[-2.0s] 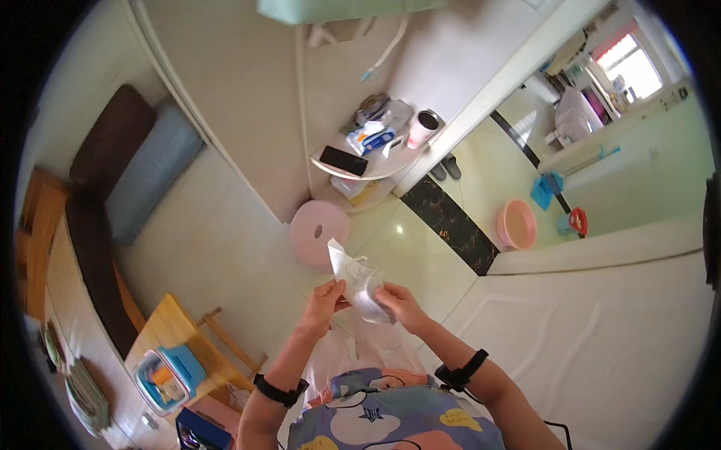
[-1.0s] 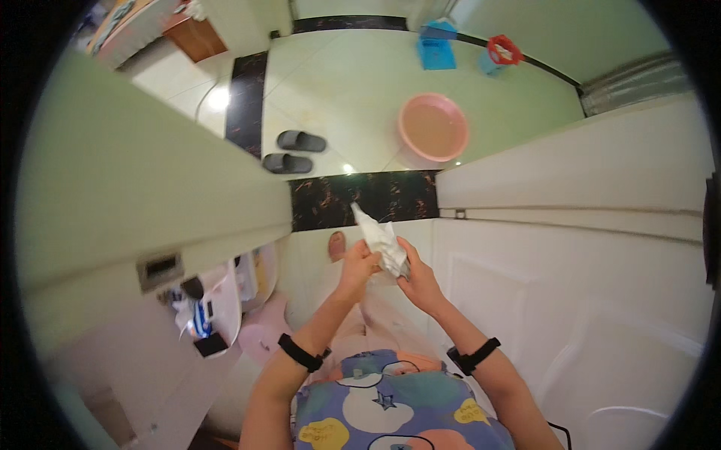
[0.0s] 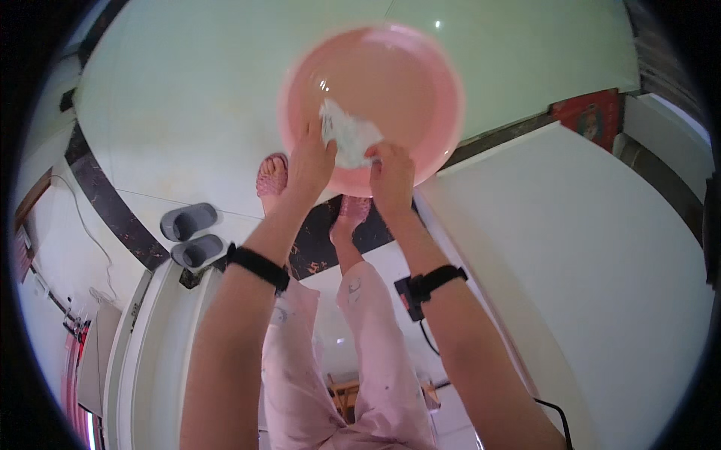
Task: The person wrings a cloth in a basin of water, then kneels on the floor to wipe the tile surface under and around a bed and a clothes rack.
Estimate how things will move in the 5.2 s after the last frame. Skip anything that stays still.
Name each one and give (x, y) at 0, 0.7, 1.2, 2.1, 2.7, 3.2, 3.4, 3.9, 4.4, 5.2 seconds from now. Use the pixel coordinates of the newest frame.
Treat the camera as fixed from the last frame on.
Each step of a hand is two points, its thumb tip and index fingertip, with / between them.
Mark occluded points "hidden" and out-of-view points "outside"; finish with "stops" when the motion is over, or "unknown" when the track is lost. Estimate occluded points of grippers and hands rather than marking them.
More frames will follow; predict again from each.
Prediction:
crumpled white cloth with gray stains: (350, 137) (364, 139) (368, 137) (359, 141) (353, 144) (376, 161) (370, 155) hidden hidden hidden
left hand: (335, 145)/(321, 114) (353, 116)/(367, 125) (355, 111)/(359, 112) (338, 114)/(353, 121) (347, 117)/(354, 131) (390, 170)/(388, 177) (390, 182)/(386, 183) (400, 218)/(394, 197) (443, 203)/(452, 175) (519, 408)/(520, 381)
right hand: (375, 169)/(370, 155) (359, 138)/(365, 135) (381, 118)/(381, 121) (362, 116)/(358, 133) (350, 149)/(355, 142) (388, 161)/(391, 136) (382, 192)/(380, 140) (412, 200)/(418, 185) (441, 226)/(442, 218) (553, 369)/(614, 311)

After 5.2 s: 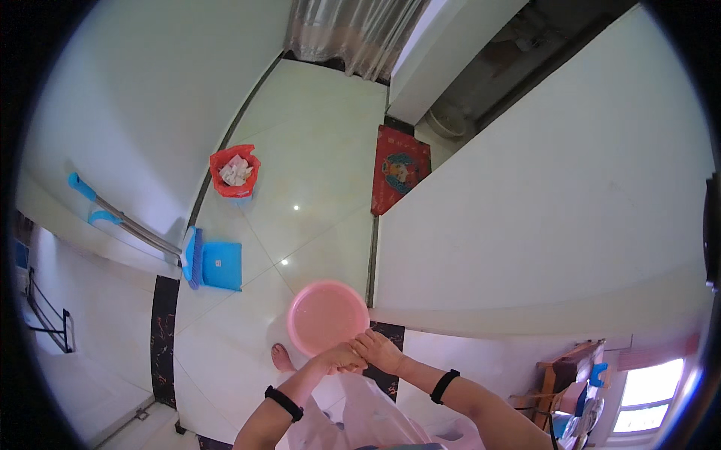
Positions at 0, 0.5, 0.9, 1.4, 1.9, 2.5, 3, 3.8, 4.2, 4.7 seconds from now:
crumpled white cloth with gray stains: hidden hidden hidden hidden (328, 317) (225, 424) (171, 404) (138, 354) (151, 363) (154, 366)
white wipe with a dark smudge: hidden hidden hidden hidden hidden (142, 253) (142, 253) (142, 253) (142, 253) (134, 279)
left hand: (367, 364)/(358, 362) (366, 355)/(367, 350) (381, 343)/(378, 340) (401, 345)/(396, 342) (288, 382)/(288, 370) (168, 443)/(175, 438) (113, 402)/(118, 397) (97, 342)/(102, 343) (118, 343)/(122, 345) (120, 346)/(125, 348)
right hand: (362, 355)/(354, 344) (368, 354)/(368, 349) (378, 349)/(376, 346) (390, 370)/(390, 364) (303, 370)/(291, 356) (176, 449)/(168, 448) (115, 395)/(112, 394) (116, 302)/(117, 300) (154, 255)/(152, 251) (143, 277)/(149, 274)

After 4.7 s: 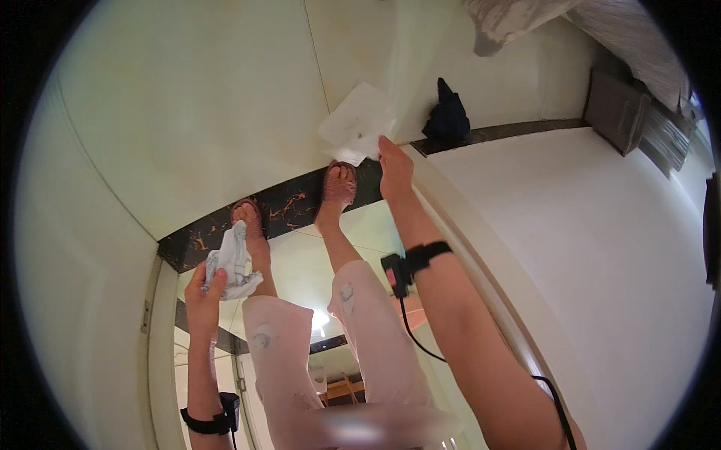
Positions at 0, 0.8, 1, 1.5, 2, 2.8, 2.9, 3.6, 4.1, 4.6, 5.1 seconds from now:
crumpled white cloth with gray stains: (231, 264) (230, 269) (257, 269) (285, 297) (305, 316) (412, 268) stops
white wipe with a dark smudge: (358, 123) (399, 340) (394, 370) (389, 362) (381, 363) (434, 348) (435, 345) (451, 308) (448, 307) (428, 316) (435, 307)
left hand: (220, 271)/(219, 260) (230, 328)/(217, 301) (273, 342)/(271, 314) (358, 338)/(356, 323) (377, 347)/(358, 333) (429, 354)/(431, 350) (429, 352)/(431, 348) (525, 227)/(525, 219) (521, 197)/(525, 188) (523, 195)/(519, 192) (527, 173)/(525, 174)
right hand: (374, 143)/(378, 136) (414, 360)/(413, 318) (405, 383)/(403, 351) (392, 377)/(394, 358) (380, 372)/(377, 363) (423, 359)/(425, 349) (426, 357)/(427, 347) (442, 326)/(445, 319) (442, 325)/(444, 317) (426, 336)/(424, 327) (432, 330)/(429, 319)

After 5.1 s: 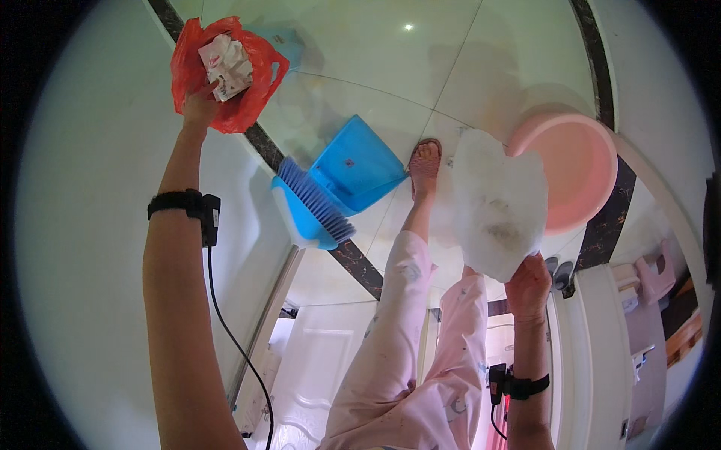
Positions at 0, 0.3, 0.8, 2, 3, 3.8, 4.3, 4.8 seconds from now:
crumpled white cloth with gray stains: (469, 153) (469, 153) (469, 153) (480, 166) (522, 254) (526, 260) (571, 291) (576, 299)
white wipe with a dark smudge: (499, 205) (509, 205) (491, 207) (538, 296) (544, 193) (539, 187) (568, 239) (582, 248)
left hand: (212, 94)/(218, 78) (231, 83)/(234, 75) (489, 230)/(493, 224) (466, 164)/(474, 148) (496, 246)/(508, 241) (506, 247)/(509, 239) (567, 271)/(561, 255) (563, 276)/(566, 256)
right hand: (530, 256)/(518, 232) (532, 255)/(521, 233) (474, 295)/(479, 278) (544, 292)/(538, 277) (542, 201)/(553, 191) (539, 190)/(545, 186) (574, 250)/(564, 240) (571, 265)/(587, 249)

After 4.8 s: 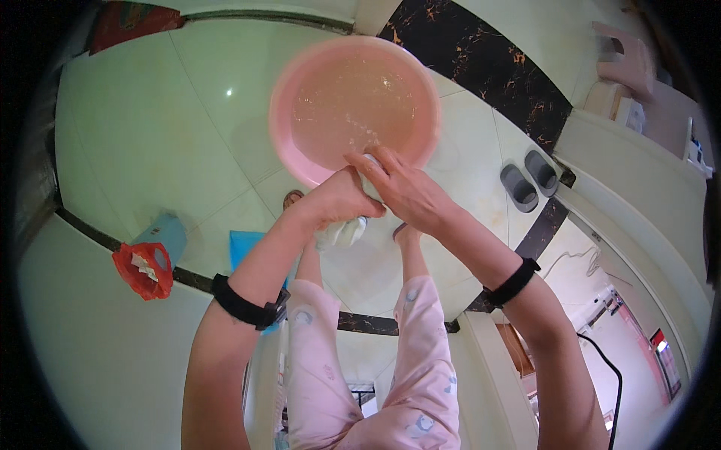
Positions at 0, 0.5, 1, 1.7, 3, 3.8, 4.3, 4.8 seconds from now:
crumpled white cloth with gray stains: (341, 233) (289, 176) (262, 254) hidden outside (657, 289) (615, 385) outside
white wipe with a dark smudge: (370, 161) (374, 179) (381, 206) hidden hidden (671, 258) hidden hidden
left hand: (385, 208)/(379, 184) (359, 170)/(357, 164) (391, 235)/(386, 177) (456, 381)/(476, 338) (542, 329)/(559, 299) (684, 246)/(673, 233) (675, 357)/(684, 315) (595, 446)/(593, 420)
right hand: (383, 188)/(357, 159) (376, 166)/(381, 155) (400, 230)/(403, 179) outside/(525, 442) (572, 286)/(568, 257) (661, 288)/(671, 257) (676, 325)/(688, 298) (628, 404)/(648, 394)

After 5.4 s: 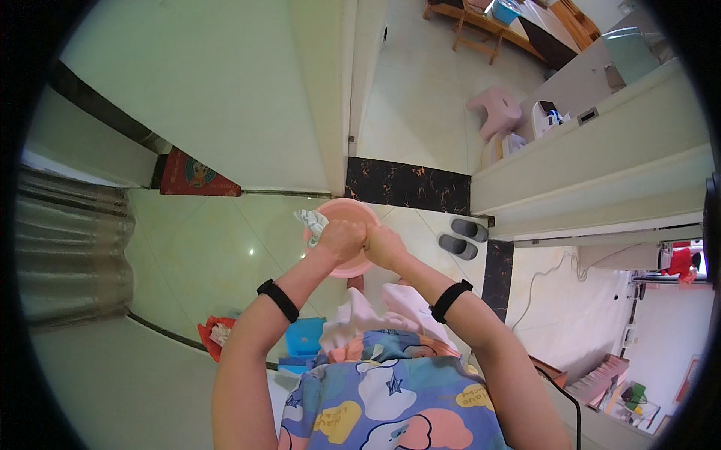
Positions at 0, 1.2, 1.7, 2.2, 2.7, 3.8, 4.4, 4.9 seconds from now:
crumpled white cloth with gray stains: (312, 224) (391, 223) (432, 155) (461, 106) (473, 63) (524, 55) (524, 58) (539, 67)
white wipe with a dark smudge: hidden hidden hidden hidden (506, 102) (535, 74) (531, 78) (523, 78)
left hand: (358, 236)/(356, 235) (419, 220)/(417, 217) (466, 184)/(460, 175) (485, 135)/(485, 127) (494, 89)/(493, 87) (534, 66)/(532, 71) (529, 67)/(530, 73) (548, 72)/(549, 80)
right hand: (366, 246)/(369, 236) (423, 210)/(428, 201) (473, 170)/(475, 168) (489, 137)/(493, 132) (503, 101)/(507, 110) (540, 80)/(536, 80) (538, 94)/(537, 92) (535, 87)/(532, 91)

